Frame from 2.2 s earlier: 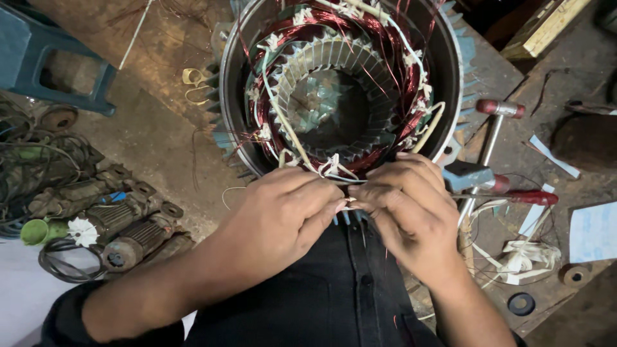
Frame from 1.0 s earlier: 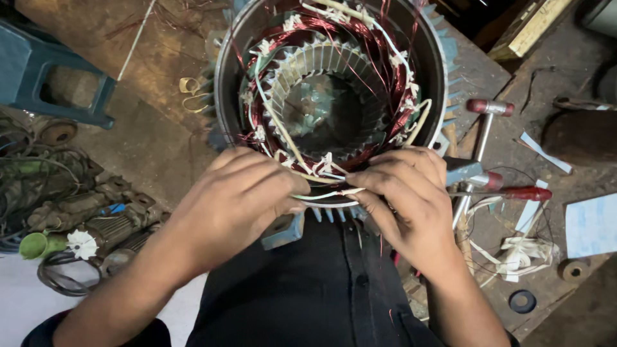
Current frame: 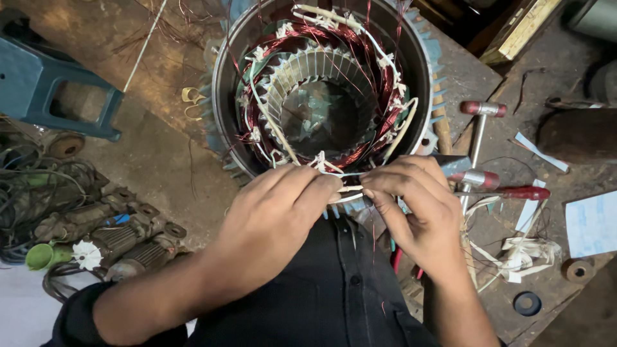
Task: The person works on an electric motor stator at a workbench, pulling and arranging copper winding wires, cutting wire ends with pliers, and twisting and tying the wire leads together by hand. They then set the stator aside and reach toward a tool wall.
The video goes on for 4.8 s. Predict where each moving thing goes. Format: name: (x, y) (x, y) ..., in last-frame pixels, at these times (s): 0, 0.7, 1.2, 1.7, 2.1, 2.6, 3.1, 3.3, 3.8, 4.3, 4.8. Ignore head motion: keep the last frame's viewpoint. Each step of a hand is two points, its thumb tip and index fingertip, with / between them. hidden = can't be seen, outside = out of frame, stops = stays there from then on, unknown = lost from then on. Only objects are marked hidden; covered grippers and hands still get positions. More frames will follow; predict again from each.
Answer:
white lead wire with cream sleeve: (352, 188) (350, 184) (351, 183) (359, 180) (356, 180) (359, 179) (352, 163) (353, 162) (357, 158) (326, 129) (329, 133)
left hand: (320, 206)/(334, 183) (341, 187)/(338, 177) (331, 193)/(342, 172) (332, 196)/(348, 168) (346, 195)/(342, 175) (338, 202)/(343, 181) (341, 171)/(322, 172) (345, 181)/(337, 156) (350, 172)/(332, 160) (283, 143)/(277, 127) (272, 165)/(281, 146)
right hand: (370, 190)/(372, 182) (359, 187)/(365, 176) (357, 187)/(363, 176) (368, 183)/(373, 167) (368, 179)/(377, 172) (376, 181)/(378, 169) (370, 177)/(374, 157) (366, 169)/(374, 154) (369, 163)/(380, 152) (363, 149)/(368, 137) (365, 142)/(374, 131)

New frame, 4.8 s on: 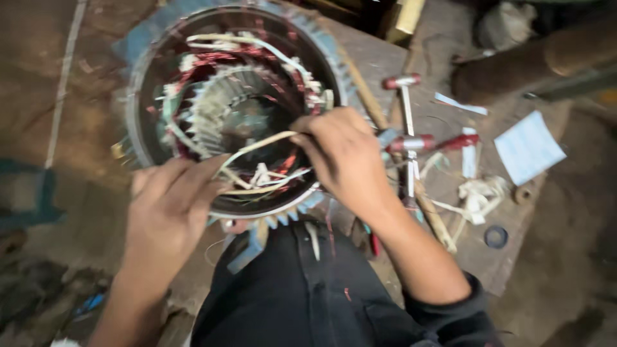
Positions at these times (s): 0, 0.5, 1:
white lead wire with cream sleeve: (260, 144) (258, 149) (281, 138)
left hand: (216, 190)/(218, 170) (231, 187)/(215, 153) (259, 149)/(260, 142)
right hand: (296, 141)/(300, 129) (369, 179)/(380, 164) (434, 246)/(440, 237)

